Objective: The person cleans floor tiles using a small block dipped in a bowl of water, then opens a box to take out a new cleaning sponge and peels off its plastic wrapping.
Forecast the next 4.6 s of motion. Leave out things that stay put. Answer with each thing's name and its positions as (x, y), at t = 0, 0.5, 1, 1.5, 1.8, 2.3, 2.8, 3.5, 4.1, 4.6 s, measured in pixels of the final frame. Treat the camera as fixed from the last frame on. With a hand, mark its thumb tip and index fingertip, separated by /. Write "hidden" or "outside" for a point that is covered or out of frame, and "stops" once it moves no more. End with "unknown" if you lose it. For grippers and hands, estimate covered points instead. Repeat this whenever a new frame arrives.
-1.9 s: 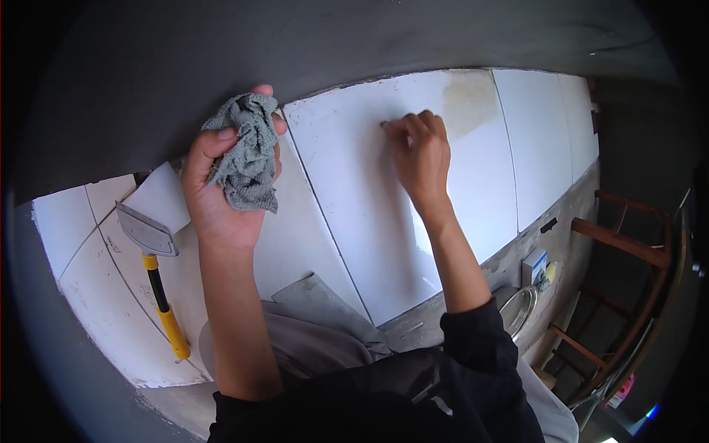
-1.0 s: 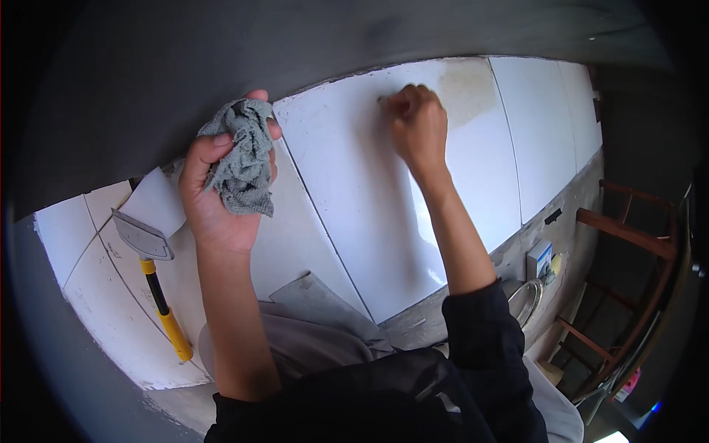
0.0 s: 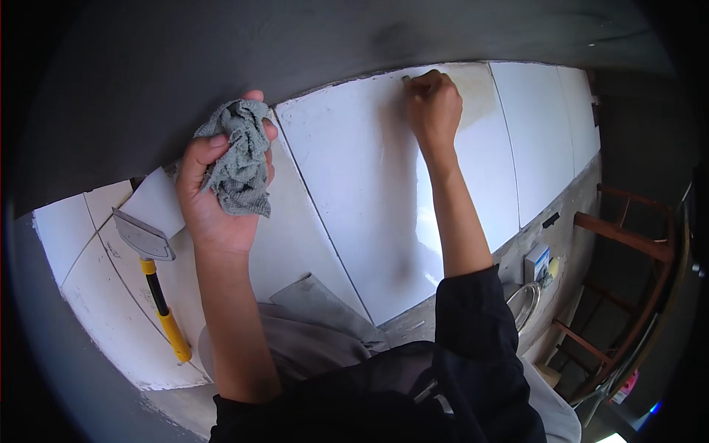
crumpled gray-green cloth: (238, 156) (245, 155) (247, 155) (250, 156) stops
small gray cleaning block: (407, 80) (409, 81) (409, 125) (413, 105) (406, 143) (423, 126) (421, 136) (428, 79) (417, 79) (426, 68)
left hand: (212, 137)/(255, 102) (218, 131)/(255, 98) (223, 137)/(264, 102) (226, 140)/(266, 106) (231, 128)/(263, 100) (227, 136)/(265, 103) (229, 130)/(265, 98) (235, 135)/(272, 104) (230, 134)/(268, 101) (230, 140)/(271, 105)
right hand: (415, 84)/(416, 86) (417, 85)/(419, 85) (426, 131)/(426, 131) (422, 115)/(421, 118) (414, 148)/(417, 153) (430, 137)/(431, 143) (428, 141)/(432, 147) (438, 84)/(438, 87) (427, 83)/(427, 84) (429, 72)/(429, 71)

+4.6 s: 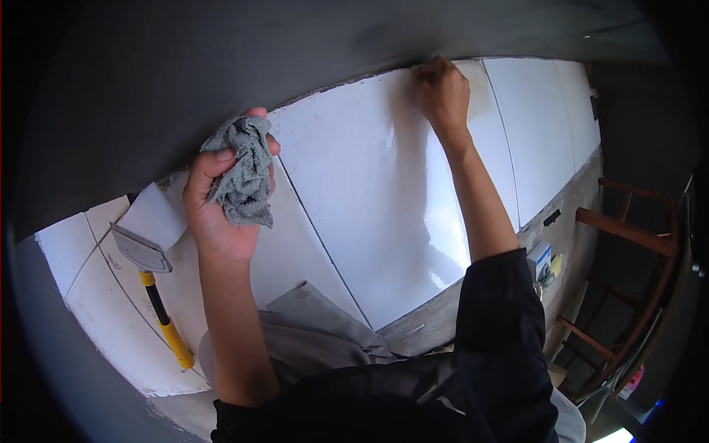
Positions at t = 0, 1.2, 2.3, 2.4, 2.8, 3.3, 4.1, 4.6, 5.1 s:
crumpled gray-green cloth: (243, 171) (234, 169) (237, 163) (236, 165) (236, 165) (237, 164) (227, 165) (236, 164) (259, 163)
small gray cleaning block: (417, 70) (327, 132) (308, 152) (307, 141) (310, 158) (315, 165) (353, 180) (430, 120) (414, 128)
left hand: (217, 155)/(257, 118) (208, 153)/(242, 117) (213, 146)/(244, 114) (212, 147)/(243, 115) (211, 148)/(243, 115) (209, 139)/(244, 105) (203, 146)/(240, 111) (212, 148)/(249, 114) (241, 146)/(269, 116)
right hand: (420, 74)/(420, 73) (346, 140)/(345, 138) (325, 163)/(323, 158) (323, 153)/(323, 147) (328, 167)/(328, 164) (331, 172)/(333, 173) (369, 190)/(366, 189) (432, 125)/(437, 134) (423, 132)/(426, 139)

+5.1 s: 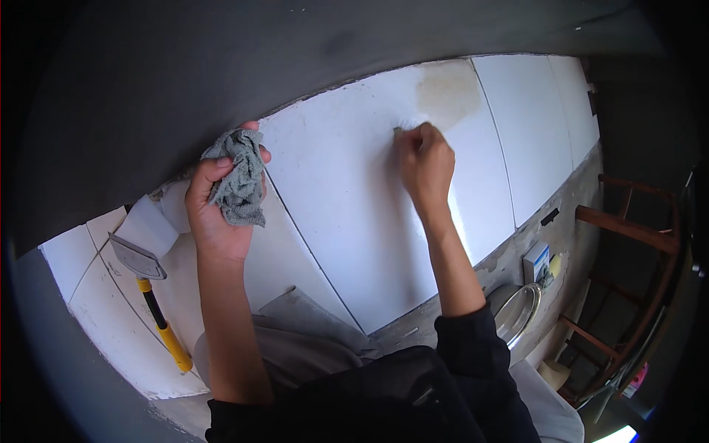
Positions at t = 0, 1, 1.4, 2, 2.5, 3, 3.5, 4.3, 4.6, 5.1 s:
crumpled gray-green cloth: (238, 176) (242, 180) (244, 180) (234, 181) (233, 185) (226, 184) (225, 185) (217, 187) (211, 187) (209, 189)
small gray cleaning block: (398, 132) (415, 68) (417, 62) (400, 140) (405, 103) (409, 71) (394, 100) (392, 147) (399, 119) (395, 157)
left hand: (220, 161)/(247, 130) (224, 166)/(251, 132) (227, 165)/(252, 131) (217, 167)/(244, 133) (216, 171)/(243, 136) (208, 172)/(238, 137) (207, 173)/(235, 137) (200, 173)/(227, 136) (192, 175)/(221, 139) (190, 173)/(219, 139)
right hand: (407, 136)/(410, 143) (421, 75)/(424, 81) (422, 69)/(423, 69) (406, 144)/(412, 151) (415, 106)/(417, 113) (418, 75)/(421, 81) (401, 99)/(406, 107) (397, 153)/(405, 161) (405, 122)/(410, 132) (399, 155)/(406, 164)

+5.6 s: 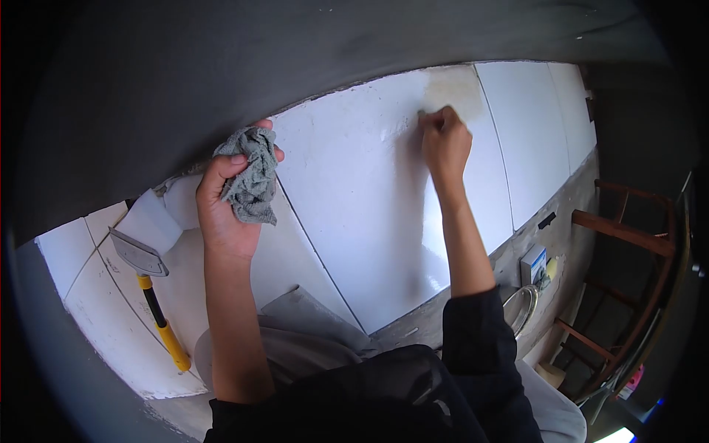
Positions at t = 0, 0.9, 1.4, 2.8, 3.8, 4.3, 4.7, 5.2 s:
small gray cleaning block: (422, 115) (418, 97) (391, 153) (502, 326) (499, 313) (462, 262) (372, 149) (370, 146)
right hand: (427, 118)/(431, 125) (421, 104)/(427, 112) (398, 158)/(402, 166) (507, 324)/(506, 324) (497, 317)/(502, 314) (466, 266)/(465, 263) (381, 153)/(387, 154) (380, 151)/(381, 151)

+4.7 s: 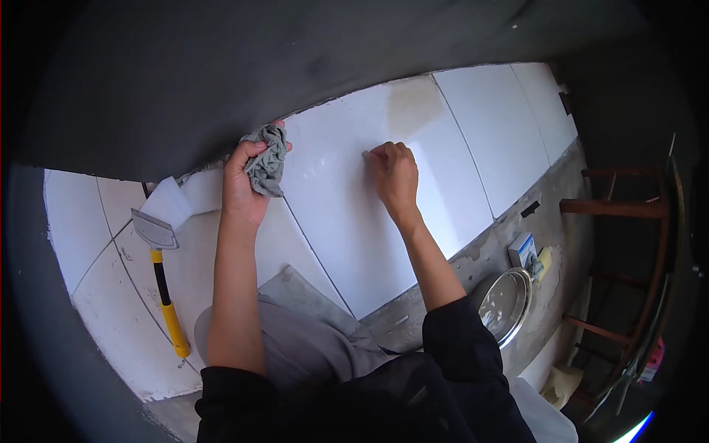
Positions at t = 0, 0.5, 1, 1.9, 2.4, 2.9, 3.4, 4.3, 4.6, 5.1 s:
crumpled gray-green cloth: (266, 161) (267, 157) (265, 156) (259, 152) (257, 154) (253, 153) (250, 154) (239, 158) stops
small gray cleaning block: (366, 154) (363, 152) (373, 106) (372, 95) (345, 101) (327, 108) (294, 123) (294, 122) (282, 128) (275, 139)
left hand: (258, 142)/(277, 125) (258, 142)/(277, 128) (258, 144)/(276, 129) (247, 138)/(267, 122) (245, 140)/(263, 124) (241, 140)/(259, 122) (233, 140)/(248, 124) (221, 148)/(229, 136) stops
right hand: (373, 156)/(377, 157) (372, 155)/(372, 156) (381, 106)/(382, 107) (381, 94)/(381, 94) (351, 102)/(354, 103) (333, 109)/(336, 111) (302, 121)/(307, 121) (300, 123)/(304, 125) (289, 127)/(293, 129) (283, 141)/(289, 132)

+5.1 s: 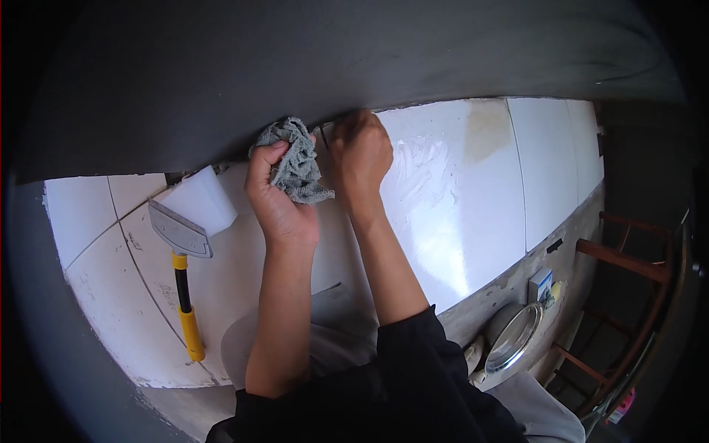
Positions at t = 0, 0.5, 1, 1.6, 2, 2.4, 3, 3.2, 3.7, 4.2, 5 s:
crumpled gray-green cloth: (294, 161) (294, 162) (295, 163) (296, 165) (295, 164) (297, 164) (300, 163) (297, 163) (308, 162) stops
small gray cleaning block: (329, 132) (339, 127) (341, 165) (348, 186) (349, 193) (400, 202) (383, 235) (449, 183) (459, 171) (450, 185) (460, 159)
left hand: (275, 142)/(284, 129) (276, 144)/(284, 131) (276, 145)/(284, 132) (273, 144)/(288, 130) (272, 144)/(290, 129) (274, 145)/(288, 132) (275, 142)/(292, 126) (276, 142)/(290, 124) (287, 141)/(301, 125) stops
right hand: (338, 136)/(348, 128) (354, 130)/(349, 122) (357, 168)/(352, 164) (359, 191)/(362, 191) (361, 198)/(363, 198) (413, 210)/(410, 210) (390, 240)/(393, 243) (457, 185)/(456, 189) (467, 171)/(469, 177) (456, 187)/(460, 193) (465, 159)/(469, 165)

